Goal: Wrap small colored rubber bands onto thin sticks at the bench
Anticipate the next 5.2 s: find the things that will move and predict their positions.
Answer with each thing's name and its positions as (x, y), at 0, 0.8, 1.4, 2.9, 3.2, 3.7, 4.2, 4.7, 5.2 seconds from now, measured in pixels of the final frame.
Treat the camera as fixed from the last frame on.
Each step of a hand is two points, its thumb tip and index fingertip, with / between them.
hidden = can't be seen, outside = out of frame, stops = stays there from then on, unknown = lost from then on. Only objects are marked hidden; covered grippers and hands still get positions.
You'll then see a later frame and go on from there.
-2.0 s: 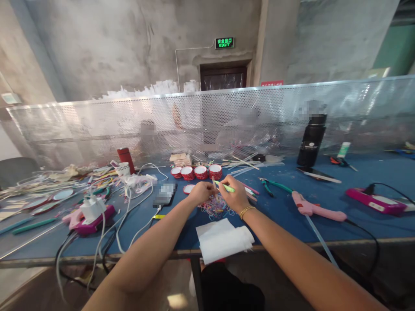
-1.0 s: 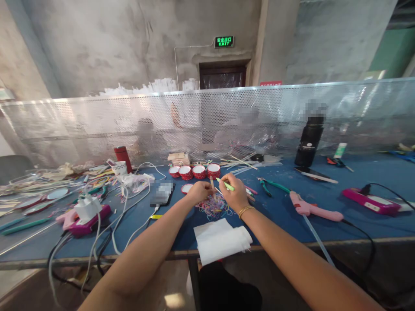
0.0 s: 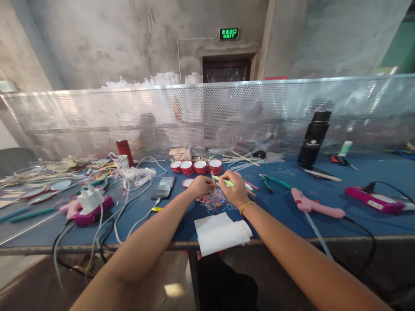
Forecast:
left hand: (219, 186)/(213, 190) (218, 186)/(213, 190) (220, 186)/(213, 190) (220, 186)/(214, 190) (220, 186)/(213, 190) (221, 187)/(213, 190) (221, 187)/(213, 190) (219, 192)/(213, 186) (207, 180)/(205, 175)
right hand: (221, 178)/(222, 183) (221, 178)/(222, 182) (221, 178)/(223, 182) (222, 178)/(223, 183) (221, 179)/(222, 183) (221, 179)/(222, 183) (221, 178)/(223, 182) (216, 184)/(217, 179) (219, 180)/(221, 175)

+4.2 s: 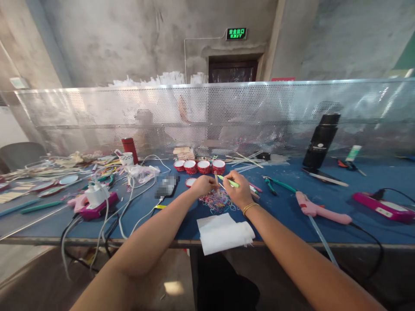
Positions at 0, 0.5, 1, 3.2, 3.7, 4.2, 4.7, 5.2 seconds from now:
left hand: (224, 187)/(216, 190) (222, 193)/(216, 186) (210, 180)/(208, 174) (176, 183)/(168, 175) (176, 183)/(166, 175) (172, 172)/(165, 172) (171, 178)/(164, 172) (167, 191)/(161, 176)
right hand: (225, 178)/(226, 182) (219, 184)/(221, 179) (222, 180)/(225, 175) stops

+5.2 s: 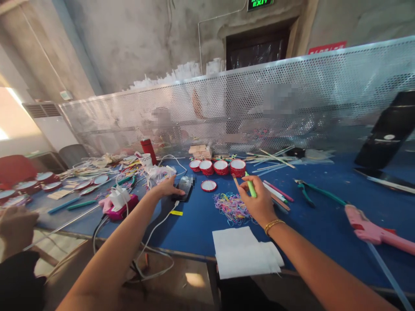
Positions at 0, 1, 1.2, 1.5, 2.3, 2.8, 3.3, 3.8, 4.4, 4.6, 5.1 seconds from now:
light green pen-shaped tool: (250, 187) (249, 186) (249, 186) (253, 183) (254, 185) (254, 172) (251, 177) (248, 182) stops
thin wooden stick: (237, 185) (235, 183) (236, 183) (226, 174) (233, 180) stops
left hand: (183, 192)/(177, 176) (237, 191)/(240, 187) (236, 190)/(238, 189) (226, 178)/(228, 181) (235, 185)/(235, 183) (238, 189)/(239, 187) (235, 187)/(236, 188) stops
right hand: (241, 187)/(243, 181) (240, 189)/(241, 181) (240, 188)/(242, 180) (244, 183)/(246, 177) (248, 178)/(241, 177) (245, 171)/(247, 172) unknown

